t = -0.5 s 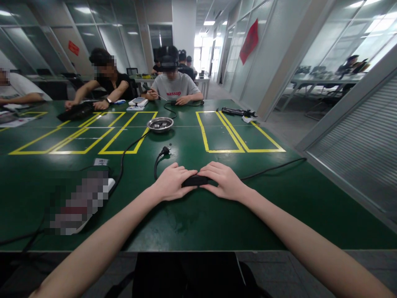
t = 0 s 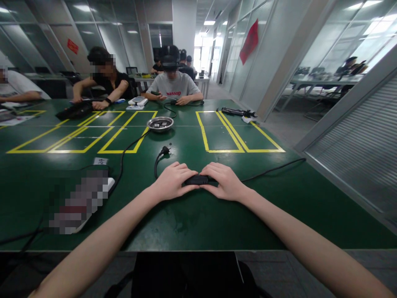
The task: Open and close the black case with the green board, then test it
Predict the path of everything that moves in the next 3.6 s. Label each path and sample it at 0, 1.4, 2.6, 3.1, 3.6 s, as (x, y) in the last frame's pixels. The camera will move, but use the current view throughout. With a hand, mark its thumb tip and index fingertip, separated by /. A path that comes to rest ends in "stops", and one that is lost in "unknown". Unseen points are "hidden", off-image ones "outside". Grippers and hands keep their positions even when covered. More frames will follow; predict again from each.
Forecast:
black plastic case base: (198, 181) (257, 135) (261, 150) stops
black plastic case lid: (198, 178) (256, 133) (260, 147) (261, 145) hidden
left hand: (200, 186)/(196, 177) (194, 179)/(198, 176) (194, 183)/(198, 180) stops
right hand: (199, 185)/(201, 180) (254, 130)/(259, 137) (253, 151)/(257, 148) (266, 143)/(263, 145) (255, 147)/(260, 147)

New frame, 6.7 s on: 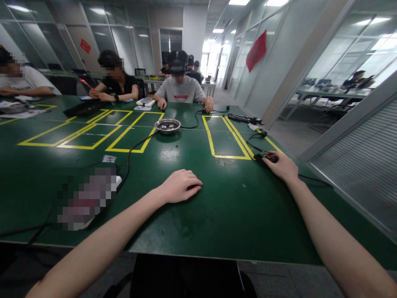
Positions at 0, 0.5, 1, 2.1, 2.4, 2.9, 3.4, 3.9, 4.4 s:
black plastic case base: (262, 160) (242, 165) (195, 211) (200, 198) stops
black plastic case lid: hidden hidden (203, 196) (199, 173) stops
green circuit board with power cord: (270, 156) (247, 161) (197, 197) (198, 188) (199, 186) (196, 183) (196, 182) (198, 181) (198, 189)
left hand: (200, 188)/(202, 188) (200, 187)/(203, 185) (207, 205)/(191, 194) (198, 196)/(195, 186) (198, 192)/(195, 183) (184, 184)/(184, 183) (184, 183)/(183, 183) (186, 181)/(185, 181) (187, 191)/(187, 190)
right hand: (261, 158)/(266, 154) (240, 165)/(240, 158) (196, 207)/(188, 197) (199, 196)/(197, 183) (200, 194)/(198, 185) (203, 185)/(201, 177) (203, 188)/(200, 178) (213, 177)/(210, 181) (209, 186)/(207, 189)

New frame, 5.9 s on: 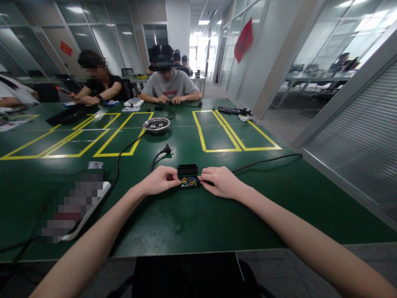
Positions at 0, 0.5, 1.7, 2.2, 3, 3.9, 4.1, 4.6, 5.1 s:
black plastic case base: (189, 185) (189, 185) (189, 186) (189, 186) (191, 186) (193, 189) (194, 187) stops
black plastic case lid: (187, 170) (187, 170) (188, 172) (187, 176) (189, 182) (191, 185) (193, 183) stops
left hand: (181, 183)/(174, 186) (180, 180)/(175, 184) (180, 175)/(176, 173) (177, 175)/(177, 177) (192, 190)/(179, 186) (197, 197)/(183, 189) (196, 195)/(182, 189) (200, 194)/(194, 184) (190, 189)/(195, 181)
right hand: (202, 182)/(201, 184) (200, 174)/(197, 175) (196, 175)/(200, 172) (197, 177)/(201, 179) (194, 190)/(196, 183) (193, 192)/(193, 187) (194, 191)/(199, 186) (195, 183)/(205, 188) (195, 185)/(207, 190)

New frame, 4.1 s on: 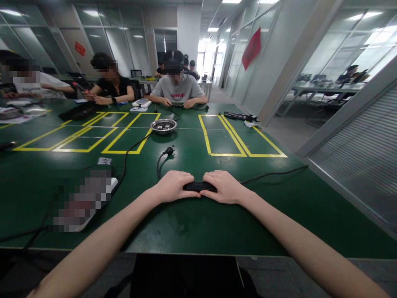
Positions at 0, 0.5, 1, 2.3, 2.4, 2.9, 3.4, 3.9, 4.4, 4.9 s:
black plastic case base: (198, 189) (200, 191) (200, 190) (198, 190) (197, 188) (198, 184) (199, 189) (237, 143) (261, 151) (260, 152)
black plastic case lid: (198, 185) (200, 187) (201, 186) (198, 185) (197, 184) (198, 180) (199, 186) (236, 140) (260, 149) (261, 150)
left hand: (200, 197)/(186, 190) (203, 196)/(198, 186) (194, 190)/(199, 183) (196, 193)/(193, 188) (197, 193)/(196, 185) (198, 189)/(196, 179) (200, 195)/(195, 186) (194, 179)/(201, 172) (194, 183)/(198, 179) (194, 182)/(198, 179)
right hand: (198, 193)/(203, 188) (199, 185)/(209, 190) (200, 187)/(211, 193) (200, 192)/(199, 187) (200, 190)/(200, 187) (201, 187)/(198, 181) (202, 196)/(205, 187) (238, 138)/(237, 144) (252, 151)/(258, 152) (252, 152)/(258, 151)

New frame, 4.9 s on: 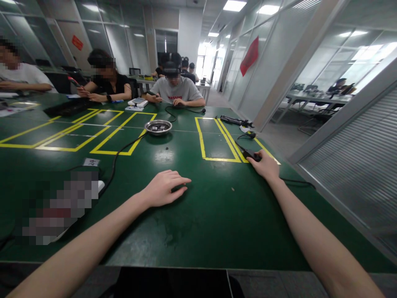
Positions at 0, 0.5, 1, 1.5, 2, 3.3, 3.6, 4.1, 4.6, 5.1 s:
black plastic case base: (254, 158) (252, 159) (256, 159) (252, 158) hidden (189, 205) (192, 204) (188, 199) stops
black plastic case lid: (255, 156) (253, 152) hidden hidden hidden (189, 180) (189, 178) stops
green circuit board with power cord: hidden (251, 157) (257, 156) (258, 156) hidden (190, 192) (192, 191) (191, 189) (189, 188) (186, 186)
left hand: (186, 187)/(191, 184) (182, 183)/(186, 178) (183, 185)/(187, 182) (183, 185)/(186, 184) (184, 185)/(186, 184) (186, 195)/(185, 188) (187, 193)/(185, 187) (183, 192)/(186, 185) (181, 190)/(184, 185) (180, 187)/(181, 182)
right hand: (247, 158)/(252, 156) (257, 154)/(256, 154) (252, 157)/(256, 157) (251, 156)/(255, 156) unknown

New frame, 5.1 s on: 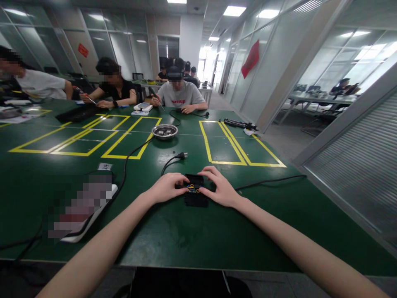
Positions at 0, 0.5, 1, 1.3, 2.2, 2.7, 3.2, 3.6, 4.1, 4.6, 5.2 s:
green circuit board with power cord: (194, 189) (195, 190) (194, 190) (194, 189) (195, 201) (195, 198) (194, 192) stops
left hand: (188, 189)/(189, 185) (187, 190)/(189, 186) (182, 188)/(185, 186) (180, 185)/(182, 187) (184, 202)/(183, 202) (184, 197)/(182, 198) (182, 191)/(180, 196) (180, 182)/(181, 183) (185, 181)/(183, 180) stops
right hand: (199, 189)/(197, 177) (203, 200)/(198, 185) (204, 195)/(199, 182) (209, 188)/(211, 191) (210, 202)/(207, 203) (208, 197)/(208, 201) (207, 194)/(207, 197) (207, 183)/(204, 184) stops

